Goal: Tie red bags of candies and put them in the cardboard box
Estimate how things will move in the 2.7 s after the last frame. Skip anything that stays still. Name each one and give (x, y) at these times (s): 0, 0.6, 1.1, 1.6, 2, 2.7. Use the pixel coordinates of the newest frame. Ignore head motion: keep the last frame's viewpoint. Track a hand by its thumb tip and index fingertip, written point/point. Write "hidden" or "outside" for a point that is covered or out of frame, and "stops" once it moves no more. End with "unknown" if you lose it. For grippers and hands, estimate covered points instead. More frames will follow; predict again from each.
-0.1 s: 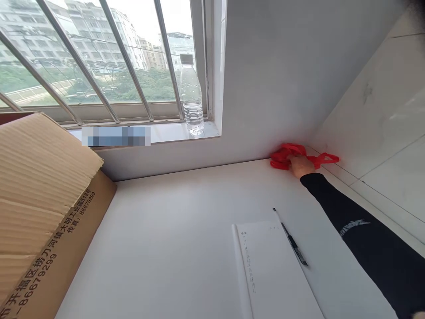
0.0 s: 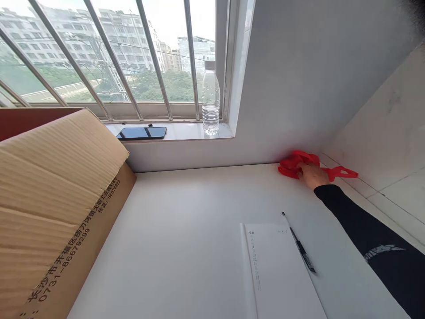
red plastic bag: (292, 165) (221, 203) outside outside outside outside
red plastic bag of candies: (323, 170) (260, 210) outside hidden hidden hidden
right hand: (295, 173)/(297, 169) (233, 213)/(232, 211) outside outside outside outside

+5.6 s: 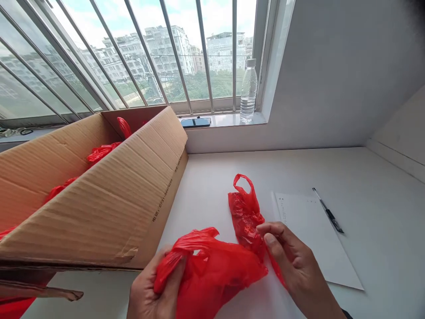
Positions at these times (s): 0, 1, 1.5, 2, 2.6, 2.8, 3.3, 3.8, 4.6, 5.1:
red plastic bag: (207, 275) (200, 157) stops
red plastic bag of candies: (247, 220) (247, 218) (244, 219) (246, 220) (247, 224) (248, 226) (247, 225) (245, 229) (250, 230) (250, 235)
left hand: (185, 247)/(190, 248) (256, 239)/(255, 225) (231, 240)/(236, 239) (236, 249)/(239, 244) (233, 254)/(237, 247) (233, 254)/(237, 247) (234, 255)/(238, 249) (232, 256)/(237, 250) (241, 254)/(242, 244) (234, 249)/(237, 246)
right hand: (267, 237)/(257, 234) (277, 242)/(268, 241) (284, 239)/(274, 240) (276, 240)/(268, 244) (274, 241)/(266, 243) (273, 241)/(266, 245) (268, 241)/(261, 240) (259, 242)/(249, 233) (259, 246)/(254, 245) (263, 251)/(262, 249)

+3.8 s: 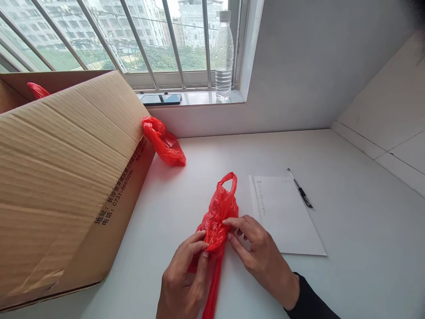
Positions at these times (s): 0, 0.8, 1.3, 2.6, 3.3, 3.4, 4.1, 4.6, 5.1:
red plastic bag of candies: (218, 223) (221, 226) (221, 232) (215, 246) (199, 277) (199, 283) (216, 276) (215, 276) (212, 272)
left hand: (203, 255)/(209, 248) (213, 252)/(214, 241) (204, 249)/(208, 244) (206, 299)/(220, 281) (177, 247)/(185, 254) (178, 248)/(188, 251) (192, 276)/(179, 287) (196, 258)/(195, 254) (192, 256)/(192, 249)
right hand: (233, 234)/(223, 226) (232, 240)/(227, 240) (237, 245)/(236, 243) (248, 262)/(243, 260) (234, 247)/(235, 215) (232, 249)/(229, 229) (244, 229)/(242, 229) (247, 232)/(245, 231) (247, 232)/(243, 232)

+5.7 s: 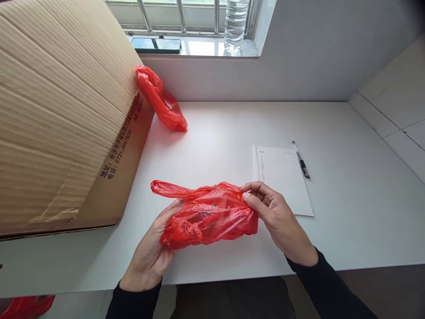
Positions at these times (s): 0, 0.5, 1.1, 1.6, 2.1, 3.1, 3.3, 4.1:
red plastic bag of candies: (211, 215) (213, 216) (212, 214) (211, 214) (218, 208) (216, 213) (220, 211) (218, 215)
left hand: (188, 209)/(190, 199) (188, 208)/(191, 196) (189, 210)/(191, 195) (187, 206)/(188, 196) (195, 218)/(204, 212) (192, 219)/(191, 213) (206, 225)/(208, 213) (156, 219)/(158, 204)
right hand: (246, 192)/(241, 194) (248, 193)/(243, 194) (246, 192)/(241, 193) (245, 192)/(241, 193) (244, 209)/(245, 191) (244, 209)/(244, 195) (238, 211)/(233, 208) (265, 196)/(264, 187)

